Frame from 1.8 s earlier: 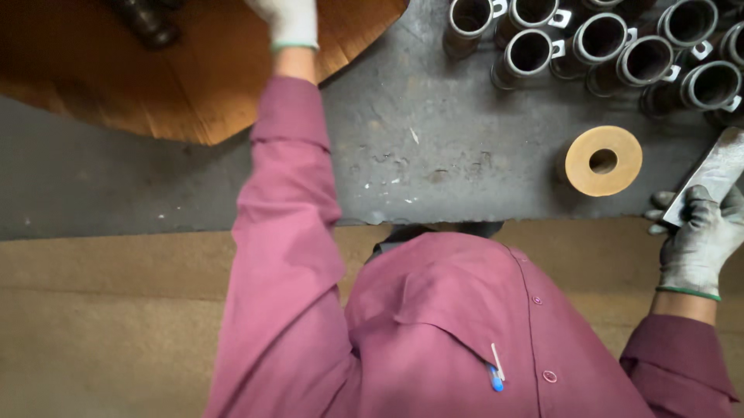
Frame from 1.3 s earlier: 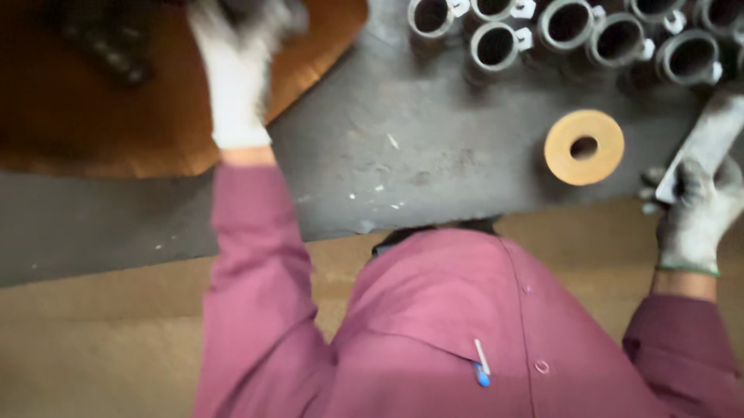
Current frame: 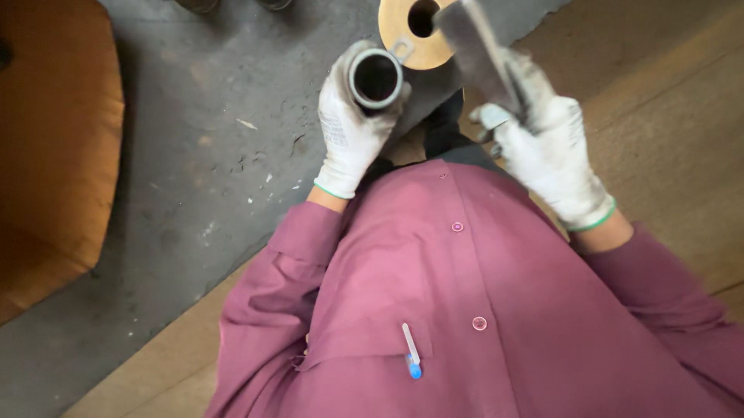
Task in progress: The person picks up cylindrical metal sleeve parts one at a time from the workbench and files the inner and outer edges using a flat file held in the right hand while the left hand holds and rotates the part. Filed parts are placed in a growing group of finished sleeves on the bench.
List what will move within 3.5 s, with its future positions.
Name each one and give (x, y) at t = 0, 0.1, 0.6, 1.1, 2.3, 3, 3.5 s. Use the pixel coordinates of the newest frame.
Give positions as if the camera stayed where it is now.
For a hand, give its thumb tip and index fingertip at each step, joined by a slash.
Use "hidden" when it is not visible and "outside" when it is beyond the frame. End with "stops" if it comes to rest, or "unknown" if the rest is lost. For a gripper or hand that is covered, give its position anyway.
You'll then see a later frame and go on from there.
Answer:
flat steel file: (477, 52) (455, 69) (454, 68) (427, 68) outside outside outside
metal sleeve with tab: (375, 79) (392, 91) (393, 91) (394, 90) (317, 60) outside outside
tan cylinder with center hole: (418, 23) (418, 23) (418, 23) (418, 23) (418, 23) (418, 23) outside
left hand: (405, 90)/(367, 47) (414, 104)/(381, 58) (420, 99)/(379, 60) (420, 98)/(379, 57) (347, 81)/(302, 23) outside (465, 35)/outside
right hand: (496, 114)/(495, 59) (483, 120)/(473, 65) (492, 121)/(484, 67) (465, 111)/(461, 67) outside outside outside

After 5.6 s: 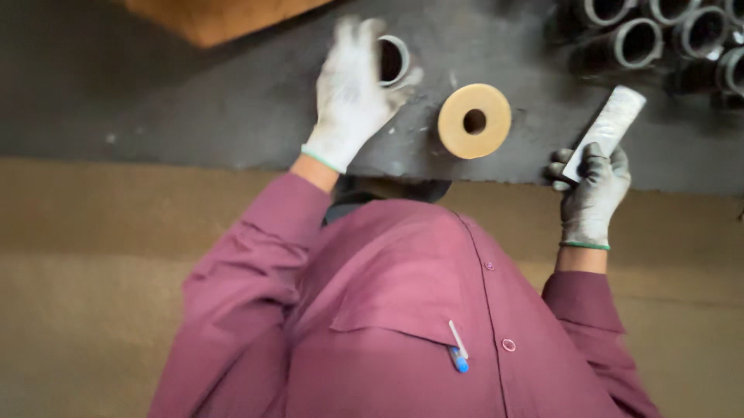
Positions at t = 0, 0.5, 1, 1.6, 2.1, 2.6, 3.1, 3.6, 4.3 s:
flat steel file: (604, 131) (607, 132) (607, 135) (544, 208) (472, 175) (456, 164) (471, 165) (485, 176) (488, 171)
metal sleeve with tab: (389, 60) (387, 66) (385, 88) (412, 148) (417, 158) (410, 156) (418, 156) (428, 160) (435, 161)
left hand: (407, 80)/(377, 31) (388, 105)/(397, 32) (391, 115)/(385, 56) (429, 166)/(422, 119) (430, 173)/(423, 127) (424, 171)/(418, 129) (427, 173)/(426, 128) (428, 181)/(430, 133) (437, 178)/(437, 132)
right hand: (596, 145)/(599, 135) (599, 144)/(601, 135) (601, 147)/(599, 144) (520, 227)/(539, 212) (473, 213)/(486, 185) (461, 204)/(477, 172) (471, 203)/(490, 174) (486, 207)/(501, 171) (491, 198)/(504, 168)

